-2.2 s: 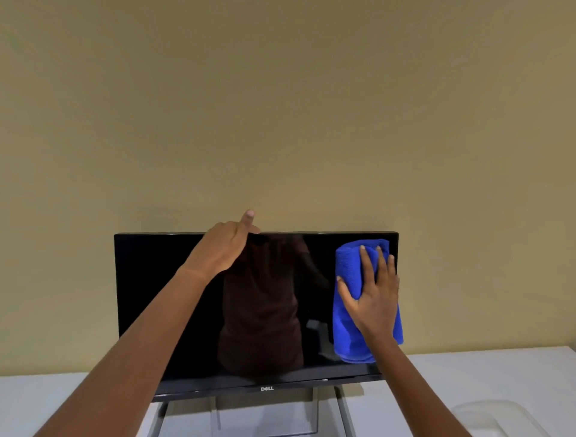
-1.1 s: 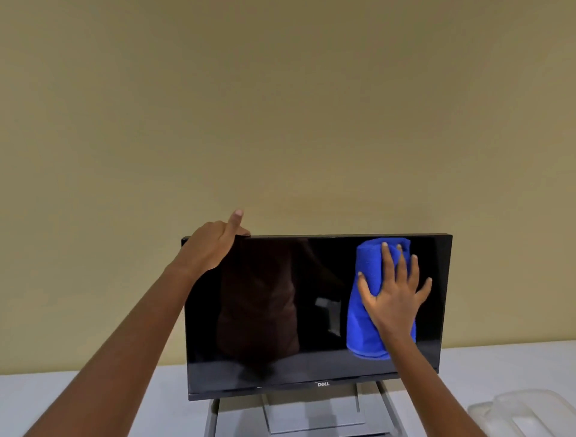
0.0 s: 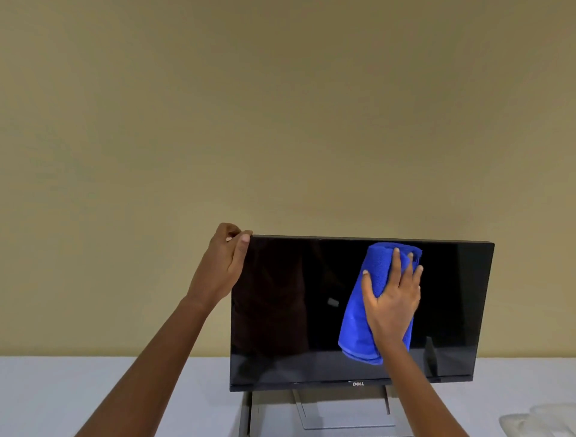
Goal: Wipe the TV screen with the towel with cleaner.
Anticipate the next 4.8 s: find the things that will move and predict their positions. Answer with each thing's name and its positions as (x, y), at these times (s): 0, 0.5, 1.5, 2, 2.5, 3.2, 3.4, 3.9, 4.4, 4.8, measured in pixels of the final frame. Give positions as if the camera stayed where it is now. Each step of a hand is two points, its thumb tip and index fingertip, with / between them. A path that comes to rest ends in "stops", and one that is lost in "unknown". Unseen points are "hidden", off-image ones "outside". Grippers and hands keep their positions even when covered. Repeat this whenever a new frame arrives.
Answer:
blue microfiber towel: (380, 303) (276, 293) (289, 333) (298, 317) (291, 368) outside (306, 430) outside (305, 428) (380, 436)
left hand: (245, 233)/(251, 233) (240, 232)/(251, 231) (234, 234)/(249, 230) (226, 235)/(249, 232) (224, 235)/(247, 231) (229, 236)/(248, 243) (229, 236)/(247, 238) (242, 233)/(246, 238) (302, 251)/(293, 235) (306, 246)/(301, 237)
right hand: (365, 270)/(394, 252) (228, 293)/(244, 252) (258, 347)/(250, 306) (267, 318)/(257, 281) (263, 399)/(244, 365) outside/(248, 414) outside/(284, 408) (350, 404)/(353, 372) outside/(288, 406) (376, 426)/(376, 399)

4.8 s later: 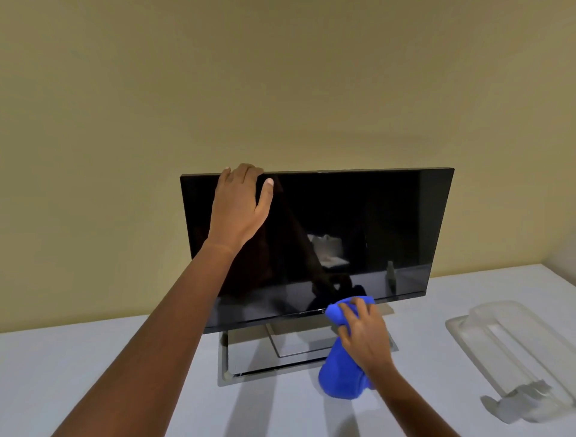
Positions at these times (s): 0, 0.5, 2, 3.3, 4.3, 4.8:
blue microfiber towel: (347, 350) (359, 298) (341, 220) (377, 232) (256, 229) (282, 315)
left hand: (265, 179)/(259, 172) (279, 177)/(267, 170) (330, 158)/(328, 175) (197, 180)/(199, 171) (147, 166)/(191, 170) (180, 183)/(192, 170)
right hand: (344, 343)/(344, 321) (397, 284)/(405, 284) (321, 201)/(351, 181) (364, 212)/(393, 200) (227, 249)/(214, 207) (271, 359)/(244, 337)

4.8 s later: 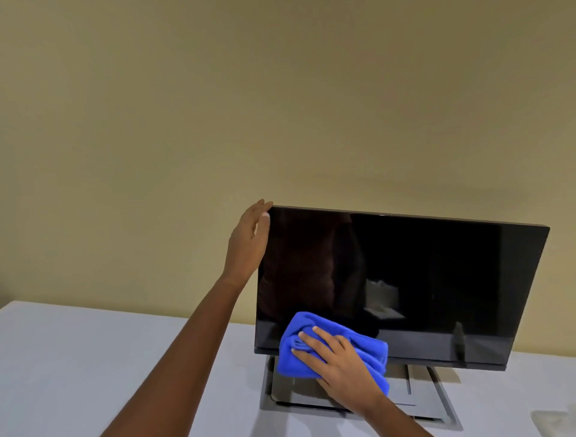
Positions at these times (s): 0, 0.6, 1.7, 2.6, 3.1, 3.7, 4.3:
blue microfiber towel: (333, 353) (334, 373) (308, 364) (332, 292) (333, 252) (328, 313) (318, 328)
left hand: (262, 213)/(273, 201) (315, 309)/(316, 295) (288, 294)/(286, 287) (323, 252)/(340, 248) (253, 193)/(273, 202) (247, 189)/(278, 198) (251, 190)/(277, 200)
right hand: (316, 397)/(293, 365) (321, 347)/(333, 283) (308, 302)/(317, 302) (306, 296)/(339, 253) (298, 242)/(318, 211) (316, 330)/(293, 318) (303, 347)/(282, 329)

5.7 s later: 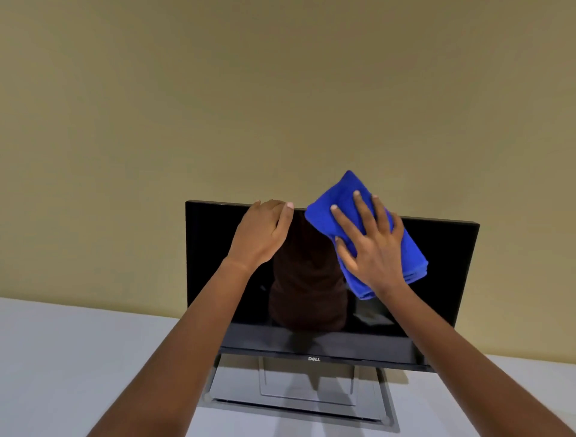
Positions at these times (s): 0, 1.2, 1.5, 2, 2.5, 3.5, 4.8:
blue microfiber towel: (365, 236) (432, 333) (368, 330) (392, 303) (336, 270) (376, 366) outside
left hand: (286, 201)/(286, 213) (296, 202)/(305, 206) (295, 203)/(305, 206) (295, 202)/(305, 207) (293, 189)/(308, 206) (362, 282)/(365, 299) (436, 422)/(404, 366)
right hand: (340, 232)/(338, 203) (429, 318)/(455, 316) (357, 310)/(384, 311) (375, 303)/(375, 276) (306, 271)/(319, 238) (366, 343)/(369, 294) (436, 400)/(413, 387)

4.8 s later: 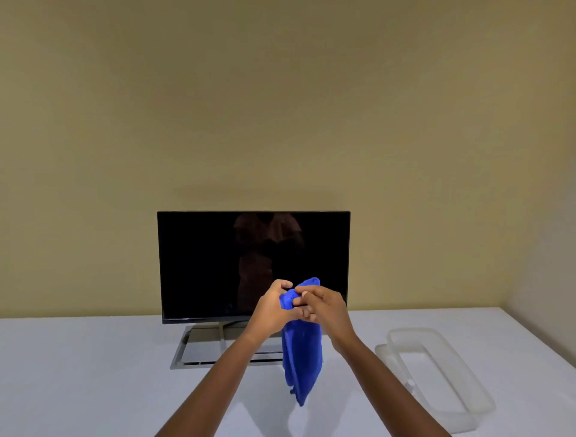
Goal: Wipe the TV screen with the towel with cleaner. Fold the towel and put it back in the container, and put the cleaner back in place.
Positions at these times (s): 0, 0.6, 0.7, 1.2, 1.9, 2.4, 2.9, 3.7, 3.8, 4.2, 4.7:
blue microfiber towel: (302, 342) (360, 315) (376, 315) (434, 317) (447, 373) (435, 378) (446, 370) (450, 372) stops
small white spray bottle: hidden (404, 408) (404, 408) (404, 408) (404, 408) (404, 408) (404, 408) (394, 382) (397, 363) (413, 319) (399, 343)
left hand: (307, 307)/(294, 285) (353, 273)/(354, 269) (361, 270)/(359, 266) (415, 274)/(400, 279) (424, 334)/(416, 331) (419, 372)/(412, 362) (392, 338)/(397, 329) (399, 399)/(388, 375) (401, 381)/(388, 360) (411, 338)/(401, 329) (390, 343)/(391, 334)
right hand: (306, 293)/(295, 290) (364, 307)/(362, 296) (375, 299)/(376, 297) (430, 312)/(433, 297) (453, 366)/(448, 354) (442, 407)/(431, 365) (422, 372)/(412, 353) (401, 363)/(397, 356) (405, 346)/(401, 340) (414, 320)/(415, 309) (398, 343)/(398, 332)

